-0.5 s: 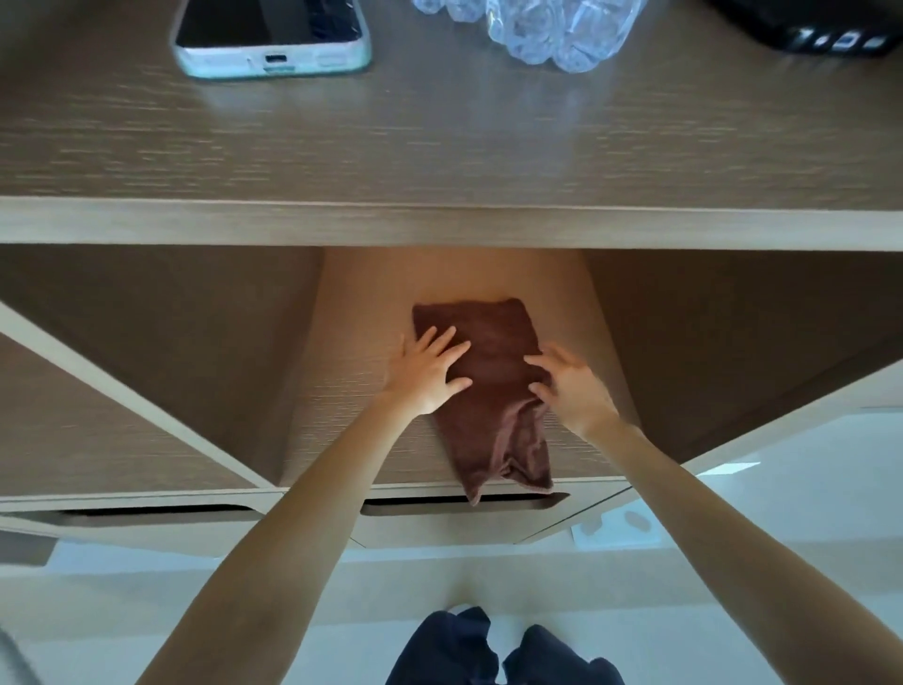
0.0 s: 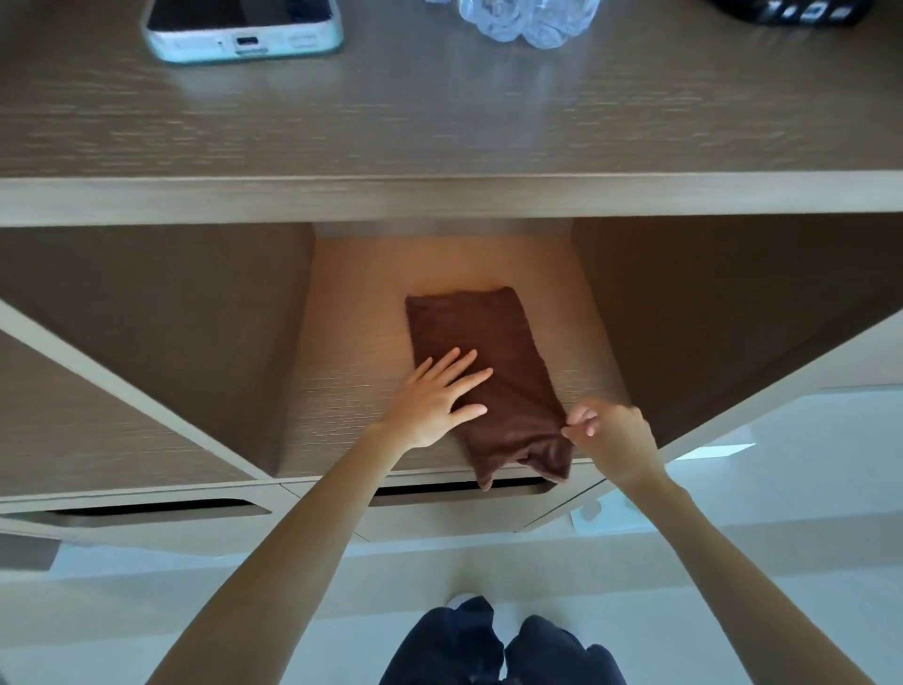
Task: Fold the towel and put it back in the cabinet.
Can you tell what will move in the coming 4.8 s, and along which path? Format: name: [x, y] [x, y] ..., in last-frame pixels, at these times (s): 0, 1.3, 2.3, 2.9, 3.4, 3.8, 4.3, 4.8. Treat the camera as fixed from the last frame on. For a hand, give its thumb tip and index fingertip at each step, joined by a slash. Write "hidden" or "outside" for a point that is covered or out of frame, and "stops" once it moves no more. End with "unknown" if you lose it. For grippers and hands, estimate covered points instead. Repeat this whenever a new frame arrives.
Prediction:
brown towel: [490, 381] [491, 378] [497, 379] [498, 380] [500, 380] [492, 368] [492, 360] [496, 375]
left hand: [481, 406]/[488, 368] [476, 440]/[489, 427] [449, 359]/[447, 357] [490, 372]/[482, 358] [472, 350]/[472, 333] [453, 334]/[439, 314] [479, 411]/[463, 405] [457, 392]/[445, 391]
right hand: [571, 426]/[568, 428] [567, 432]/[554, 432] [561, 406]/[544, 401] [538, 361]/[524, 358] [542, 357]/[544, 352] [535, 327]/[521, 311] [539, 385]/[541, 377] [543, 407]/[548, 401]

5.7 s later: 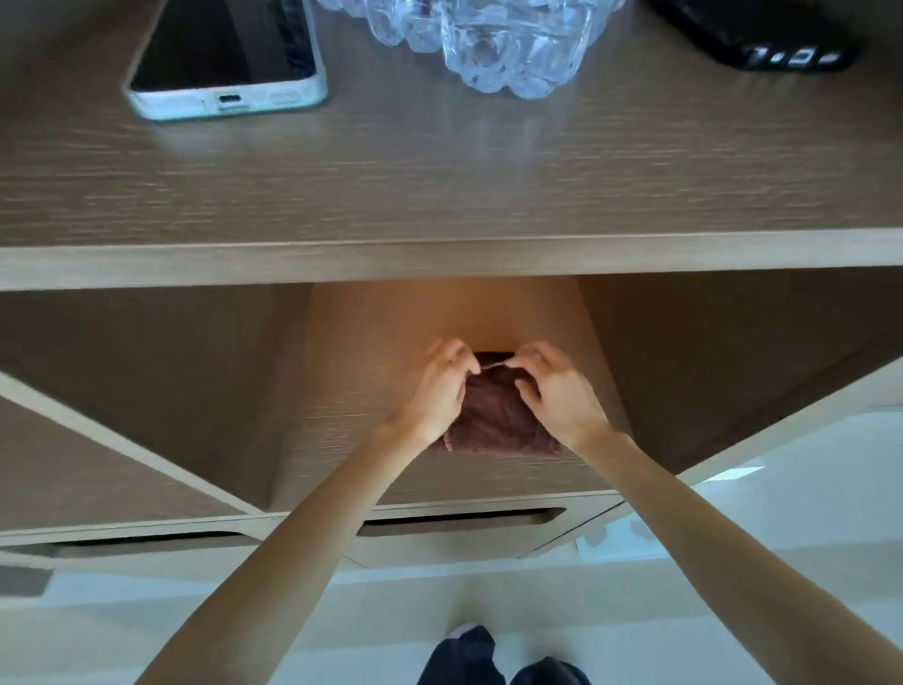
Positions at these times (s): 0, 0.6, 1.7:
brown towel: [495, 407] [492, 400] [538, 321]
left hand: [457, 373]/[474, 366] [482, 438]/[480, 361] [522, 355]/[512, 322]
right hand: [522, 376]/[511, 357] [506, 434]/[501, 367] [589, 374]/[575, 323]

